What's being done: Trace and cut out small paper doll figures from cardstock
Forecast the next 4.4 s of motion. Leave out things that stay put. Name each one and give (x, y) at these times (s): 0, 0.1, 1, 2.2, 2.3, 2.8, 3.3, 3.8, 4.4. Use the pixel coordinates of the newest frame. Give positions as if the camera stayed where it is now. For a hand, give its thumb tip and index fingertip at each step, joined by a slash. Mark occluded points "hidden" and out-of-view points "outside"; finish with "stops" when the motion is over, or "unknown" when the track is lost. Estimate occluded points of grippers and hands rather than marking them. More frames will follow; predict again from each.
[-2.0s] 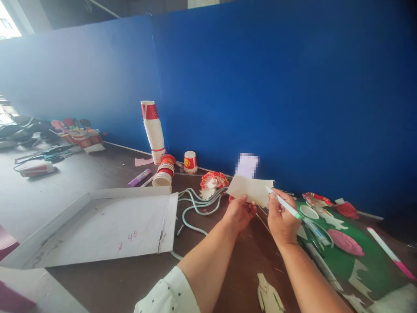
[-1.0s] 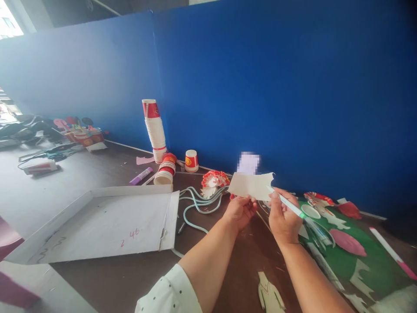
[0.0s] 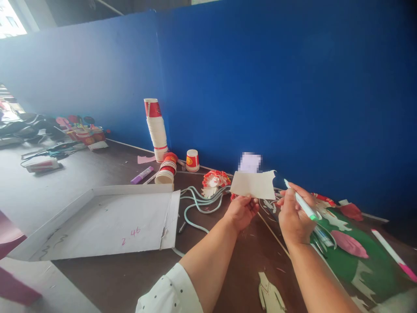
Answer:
white marker with green end: (301, 201) (304, 201) (283, 203) stops
left hand: (252, 195)/(251, 196) (252, 194)/(251, 196) (248, 192)/(245, 194) stops
right hand: (290, 188)/(288, 183) (292, 188)/(291, 182) (272, 196)/(275, 189) stops

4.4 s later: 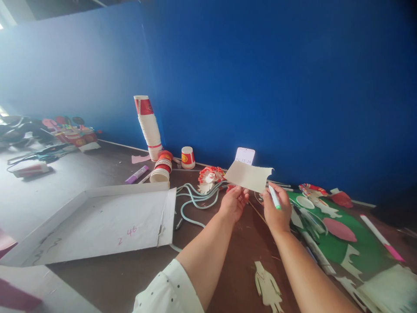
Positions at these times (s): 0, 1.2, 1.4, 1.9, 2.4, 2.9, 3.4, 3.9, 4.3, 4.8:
cream cardstock piece: (248, 176) (248, 177) (248, 176) (249, 183) (244, 224) (243, 233) (245, 235) (244, 225) stops
white marker with green end: (274, 197) (275, 197) (274, 197) (281, 201) (280, 248) (268, 248) (283, 262) (276, 261) (281, 259) (284, 262)
paper doll cutout: (268, 286) (268, 286) (268, 286) (268, 286) (268, 286) (271, 289) (268, 284) (261, 229) (258, 237) (257, 239)
left hand: (241, 185)/(241, 188) (241, 186)/(241, 188) (241, 186)/(240, 188) (243, 192)/(245, 196) (242, 263)/(238, 279) (264, 311)/(263, 293) outside (261, 253)/(263, 239) (250, 246)/(252, 243) (252, 252)/(250, 250)
right hand: (264, 190)/(268, 183) (266, 191)/(269, 183) (265, 191)/(269, 183) (268, 196)/(270, 189) (268, 244)/(265, 234) (272, 249)/(269, 238) (271, 252)/(266, 246) (271, 255)/(263, 241) (276, 257)/(267, 240) (279, 256)/(271, 243)

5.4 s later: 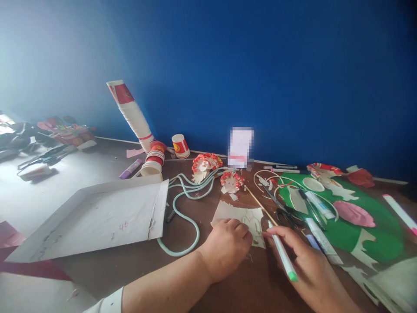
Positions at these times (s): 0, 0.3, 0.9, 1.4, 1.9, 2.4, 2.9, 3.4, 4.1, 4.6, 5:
white marker with green end: (282, 253) (282, 253) (281, 251) (281, 248) (282, 249) (285, 255) (283, 261) (283, 259) (284, 259) (299, 259) (286, 258)
left hand: (247, 244)/(244, 242) (247, 245)/(244, 244) (241, 241)/(246, 240) (241, 243)/(245, 241) (240, 241)/(248, 238) (242, 245)/(244, 244) (244, 244)/(245, 241) (246, 244)/(247, 241) (242, 238)/(250, 239) (234, 240)/(245, 241) (236, 237)/(242, 242)
right hand: (276, 246)/(267, 232) (275, 244)/(268, 232) (274, 246)/(267, 231) (273, 246)/(266, 231) (274, 244)/(267, 231) (275, 243)/(268, 235) (277, 252)/(266, 239) (276, 251)/(265, 238) (275, 249)/(266, 238) (273, 253)/(268, 244) (262, 251)/(259, 244)

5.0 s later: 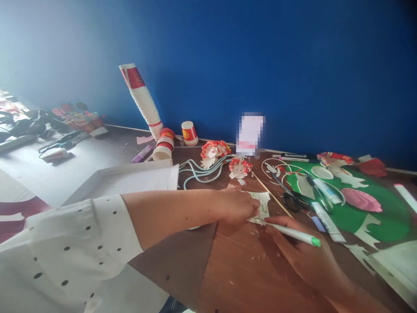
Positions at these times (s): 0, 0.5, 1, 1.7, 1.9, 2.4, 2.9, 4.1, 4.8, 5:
white marker with green end: (292, 232) (309, 225) (292, 233) (293, 233) (292, 233) (304, 237) (286, 231) (287, 230) (284, 241) (285, 241)
left hand: (244, 216)/(249, 220) (243, 219)/(248, 222) (244, 221)/(252, 222) (246, 221)/(256, 220) (245, 222)/(258, 219) unknown
right hand: (270, 226)/(266, 221) (283, 217)/(280, 215) (278, 227)/(271, 214) (279, 228)/(272, 214) (279, 227)/(272, 214) (278, 226)/(272, 217) (266, 224)/(261, 220) (267, 225)/(262, 222) (272, 232)/(260, 222) (270, 231)/(260, 221)

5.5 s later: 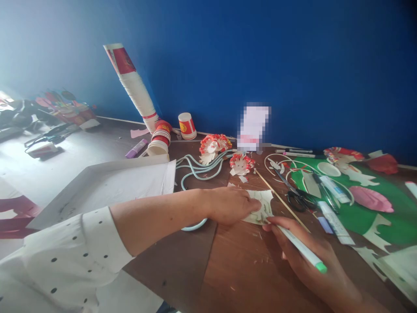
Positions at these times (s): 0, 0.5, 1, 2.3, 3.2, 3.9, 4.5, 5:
white marker with green end: (299, 245) (310, 242) (308, 243) (292, 234) (286, 232) (305, 244) (291, 232) (288, 232)
left hand: (238, 213)/(255, 213) (240, 215)/(262, 207) (236, 215)/(264, 204) (236, 217)/(260, 210) (236, 217)/(260, 213) (241, 213)/(264, 208) (240, 215)/(253, 213) (242, 211)/(257, 204)
right hand: (277, 235)/(269, 221) (279, 227)/(275, 221) (278, 228)/(274, 224) (269, 225)/(265, 222) (263, 224)/(261, 223) (273, 226)/(267, 218) (275, 222)/(267, 210) (272, 222)/(267, 212)

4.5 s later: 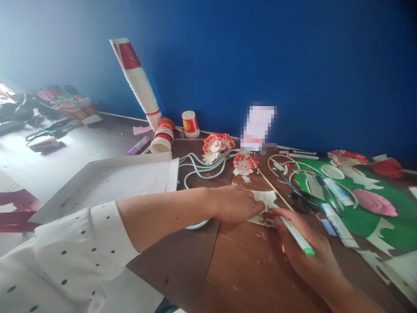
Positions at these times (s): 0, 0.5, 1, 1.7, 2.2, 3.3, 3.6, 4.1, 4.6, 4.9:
white marker with green end: (295, 233) (292, 233) (290, 230) (291, 231) (292, 229) (311, 229) (318, 218) (325, 222) (326, 237) (326, 237)
paper doll cutout: (268, 208) (268, 204) stops
left hand: (243, 215)/(257, 213) (246, 211)/(262, 204) (264, 255)/(262, 225) (256, 245)/(259, 216) (258, 247)/(259, 215) (257, 247)/(257, 214) (255, 248)/(258, 215) (251, 251)/(257, 218) (250, 245)/(258, 216) (252, 245)/(258, 216)
right hand: (279, 223)/(271, 211) (276, 223)/(270, 212) (276, 221)/(270, 212) (276, 221)/(272, 213) (277, 219)/(272, 211) (291, 216)/(285, 205) (312, 214)/(305, 197) (353, 232)/(306, 203) (319, 200)/(307, 183) (307, 198)/(299, 195)

